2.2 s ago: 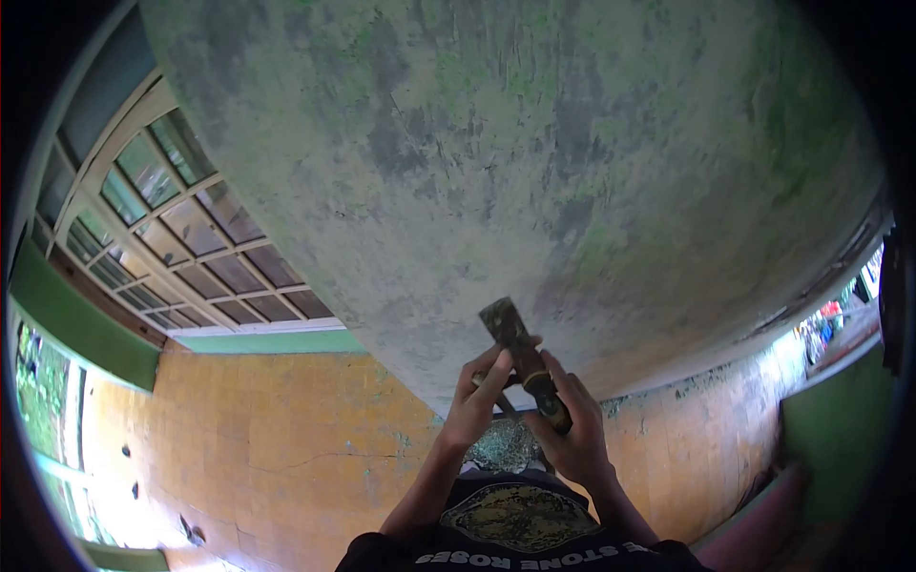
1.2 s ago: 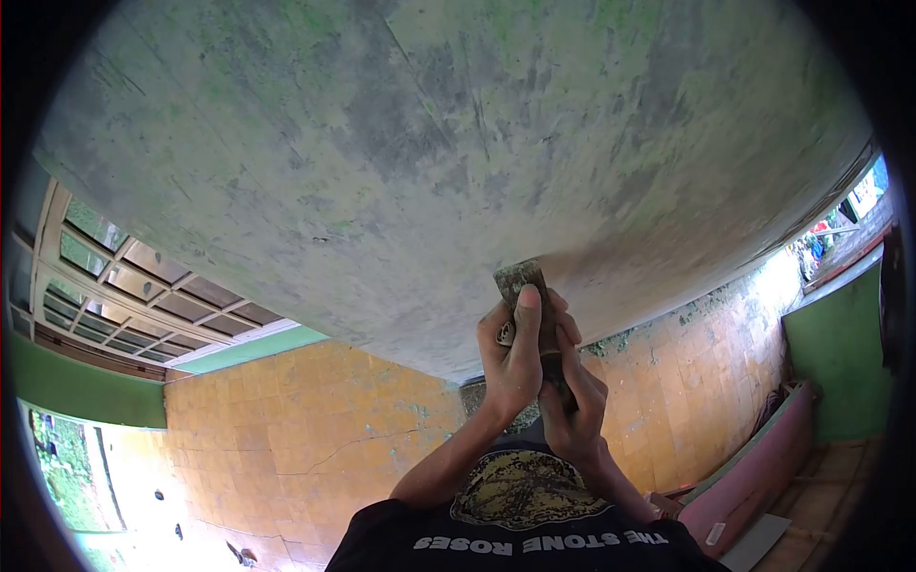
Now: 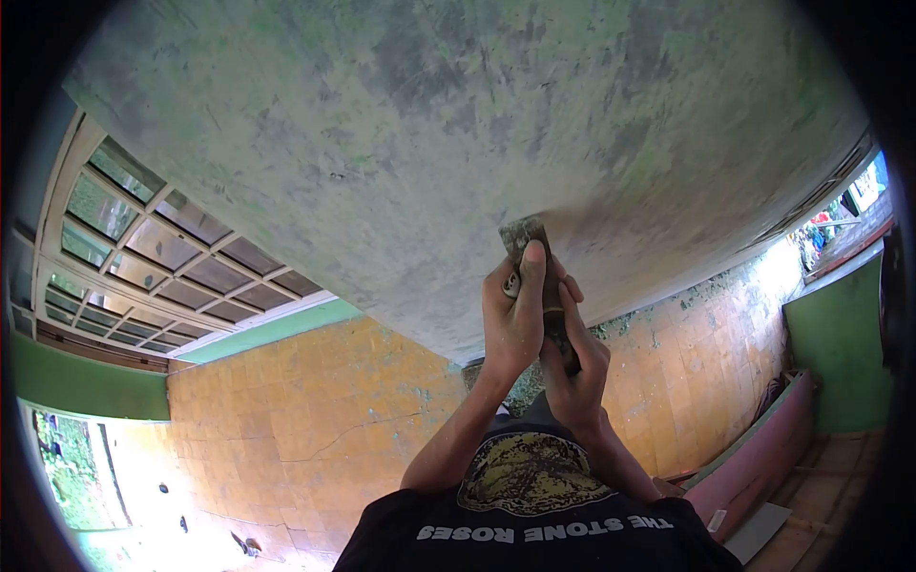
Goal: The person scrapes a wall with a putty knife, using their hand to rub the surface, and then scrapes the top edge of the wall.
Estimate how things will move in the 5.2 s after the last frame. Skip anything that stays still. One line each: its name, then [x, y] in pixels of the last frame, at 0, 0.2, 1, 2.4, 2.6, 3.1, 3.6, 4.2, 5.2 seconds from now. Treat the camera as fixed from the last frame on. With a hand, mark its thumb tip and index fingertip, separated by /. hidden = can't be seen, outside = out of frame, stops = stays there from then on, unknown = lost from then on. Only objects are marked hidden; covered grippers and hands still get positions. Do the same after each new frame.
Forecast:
putty knife with black and yellow handle: [551, 299] [546, 296] [520, 306] [574, 267] [576, 265] [588, 263] [640, 263] [677, 250] [660, 274]
small roll of sandpaper: [511, 286] [506, 284] [479, 298] [528, 255] [533, 255] [539, 256] [615, 249] [659, 233] [639, 265]
left hand: [532, 241]/[558, 276] [529, 239]/[555, 275] [496, 252]/[531, 286] [558, 199]/[587, 227] [558, 198]/[587, 226] [555, 191]/[594, 233] [639, 200]/[654, 239] [683, 184]/[691, 234] [654, 225]/[665, 257]
right hand: [545, 339]/[560, 284] [542, 336]/[557, 279] [518, 352]/[527, 294] [567, 332]/[574, 257] [571, 327]/[581, 252] [586, 318]/[595, 239] [631, 323]/[632, 258] [661, 305]/[664, 242] [649, 311]/[658, 259]

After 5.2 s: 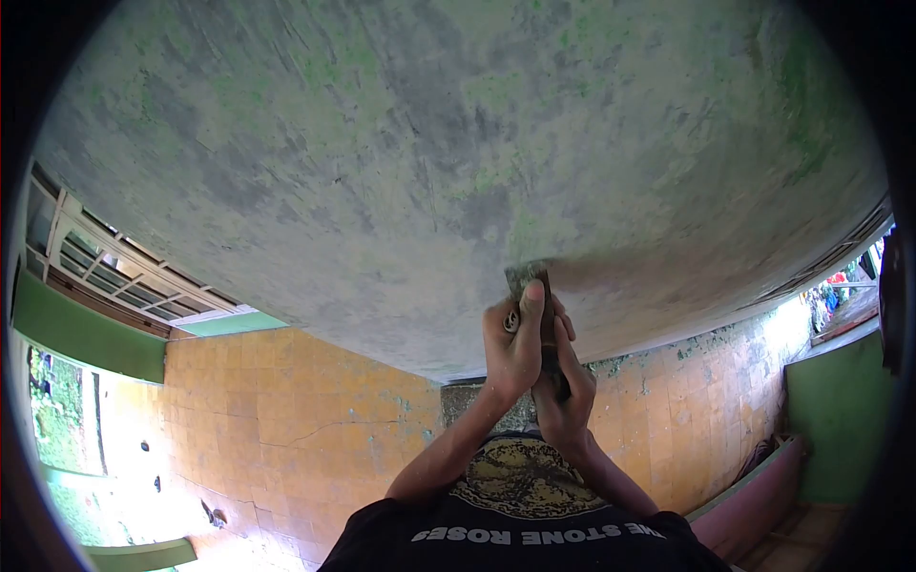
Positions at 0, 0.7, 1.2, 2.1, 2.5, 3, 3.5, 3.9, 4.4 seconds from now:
putty knife with black and yellow handle: [548, 335] [566, 335] [557, 328] [547, 304] [529, 313] [526, 321] [530, 305] [527, 317] [532, 308]
small roll of sandpaper: [511, 322] [534, 319] [518, 314] [490, 284] [471, 291] [470, 297] [462, 276] [467, 284] [466, 276]
left hand: [531, 280]/[558, 316] [562, 279]/[575, 317] [547, 268]/[568, 311] [529, 218]/[572, 274] [511, 230]/[553, 287] [510, 239]/[550, 297] [509, 204]/[556, 276] [518, 220]/[554, 285] [517, 207]/[555, 272]
right hand: [538, 372]/[557, 317] [546, 376]/[570, 321] [538, 366]/[569, 307] [530, 367]/[562, 283] [515, 371]/[544, 287] [513, 390]/[543, 300] [511, 390]/[540, 290] [511, 396]/[538, 297] [518, 383]/[541, 283]

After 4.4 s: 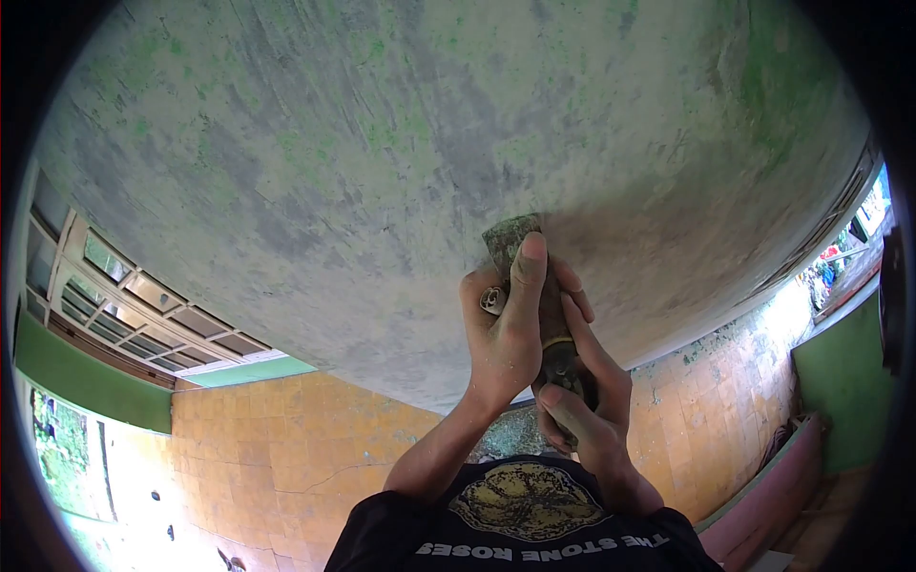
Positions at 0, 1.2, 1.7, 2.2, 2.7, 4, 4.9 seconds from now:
putty knife with black and yellow handle: [552, 323] [550, 303] [550, 318] [541, 317] [529, 320] [541, 313] [577, 320]
small roll of sandpaper: [494, 300] [488, 283] [494, 297] [486, 297] [472, 300] [483, 291] [523, 300]
left hand: [533, 235]/[570, 289] [521, 210]/[567, 267] [525, 234]/[568, 284] [516, 234]/[557, 281] [503, 236]/[541, 283] [516, 228]/[551, 275] [554, 239]/[597, 276]
right hand: [547, 392]/[555, 302] [547, 375]/[556, 288] [548, 380]/[558, 294] [541, 374]/[553, 285] [527, 379]/[542, 288] [536, 372]/[551, 281] [565, 382]/[587, 291]

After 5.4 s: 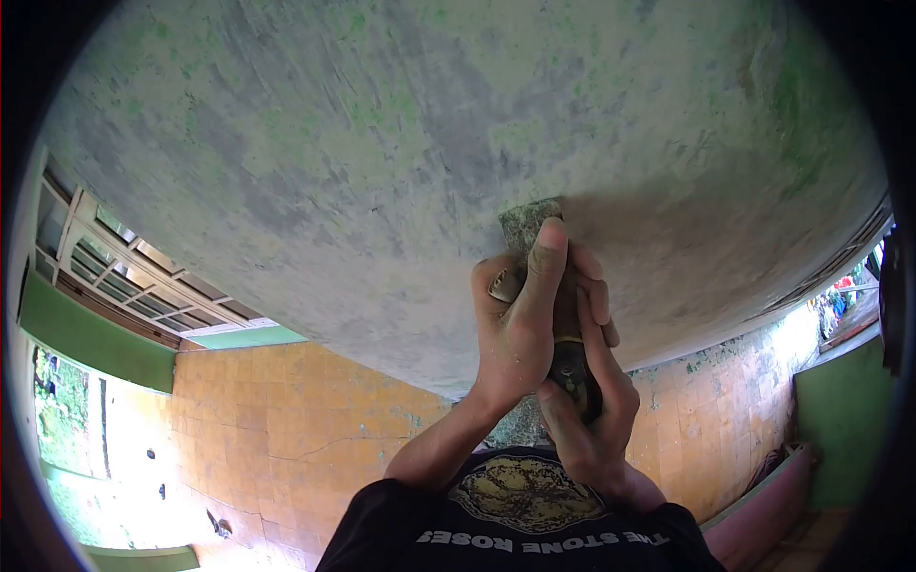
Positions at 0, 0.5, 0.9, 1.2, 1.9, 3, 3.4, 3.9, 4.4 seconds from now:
putty knife with black and yellow handle: [565, 317] [556, 322] [537, 329] [497, 328] [430, 322] [414, 313] [436, 306] [485, 317] [505, 323]
small roll of sandpaper: [505, 286] [499, 296] [477, 311] [438, 311] [365, 295] [333, 260] [351, 256] [392, 266] [428, 284]
left hand: [545, 218]/[594, 271] [540, 229]/[578, 272] [508, 250]/[548, 285] [467, 256]/[506, 286] [391, 219]/[444, 247] [382, 176]/[428, 237] [396, 156]/[450, 246] [438, 164]/[499, 259] [453, 190]/[515, 269]
right hand: [547, 381]/[582, 289] [546, 372]/[575, 281] [531, 383]/[548, 297] [500, 390]/[513, 303] [437, 396]/[460, 274] [410, 413]/[464, 261] [432, 415]/[477, 262] [498, 424]/[518, 266] [515, 409]/[511, 285]

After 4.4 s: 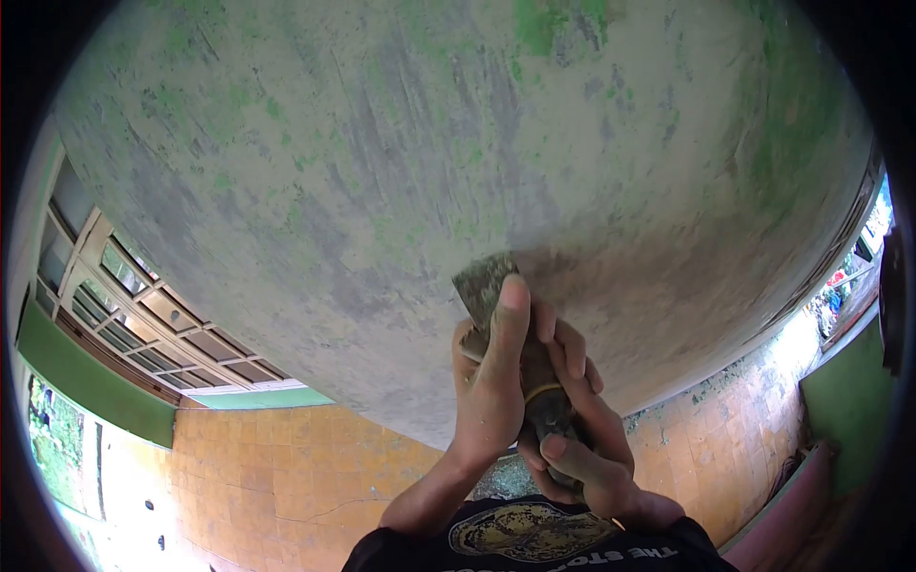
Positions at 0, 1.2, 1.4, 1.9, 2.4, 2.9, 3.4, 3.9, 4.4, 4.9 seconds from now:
putty knife with black and yellow handle: [535, 372] [546, 349] [538, 401] [525, 439] [518, 255] [503, 228] [496, 225] [498, 220] [481, 196] [463, 230]
small roll of sandpaper: [474, 345] [488, 329] [497, 419] [454, 424] [366, 428] [318, 275] [312, 272] [306, 269] [284, 243] [273, 249]
left hand: [492, 268]/[540, 328] [508, 276]/[553, 309] [516, 400]/[529, 412] [455, 453]/[451, 454] [381, 360]/[397, 342] [428, 218]/[459, 112] [440, 219]/[441, 92] [443, 217]/[437, 100] [422, 187]/[418, 72] [408, 211]/[399, 100]
right hand: [550, 439]/[533, 341] [553, 406]/[547, 322] [555, 427]/[544, 385] [532, 461]/[524, 426] [533, 324]/[545, 209] [520, 321]/[530, 183] [523, 375]/[537, 196] [506, 378]/[531, 196] [485, 348]/[510, 180] [462, 371]/[493, 196]

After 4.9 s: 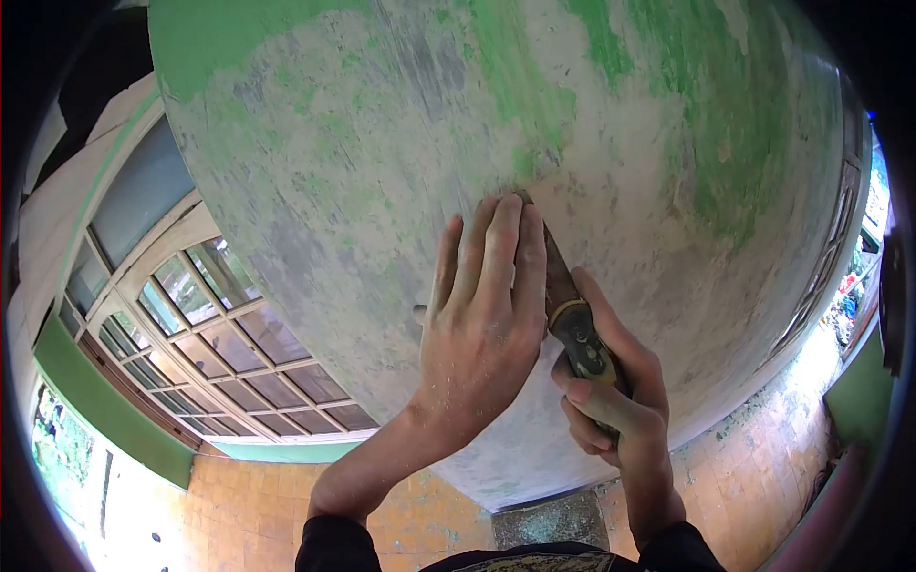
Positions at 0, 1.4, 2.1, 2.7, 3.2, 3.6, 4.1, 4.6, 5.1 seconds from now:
putty knife with black and yellow handle: [564, 299] [565, 293] [565, 289] [568, 288] [561, 279] [567, 277] [558, 274] [557, 274] [566, 281]
small roll of sandpaper: [422, 309] [417, 284] [422, 295] [417, 298] [409, 287] [421, 283] [414, 277] [420, 280] [427, 284]
left hand: [522, 286]/[522, 212] [521, 262]/[520, 194] [520, 273]/[527, 195] [515, 268]/[525, 190] [515, 255]/[522, 175] [512, 258]/[540, 179] [514, 260]/[533, 175] [517, 257]/[524, 174] [529, 272]/[536, 188]
right hand: [573, 382]/[574, 275] [592, 360]/[570, 268] [592, 366]/[570, 271] [595, 359]/[570, 267] [592, 358]/[569, 263] [591, 351]/[570, 259] [582, 355]/[565, 259] [578, 348]/[563, 256] [582, 350]/[572, 258]

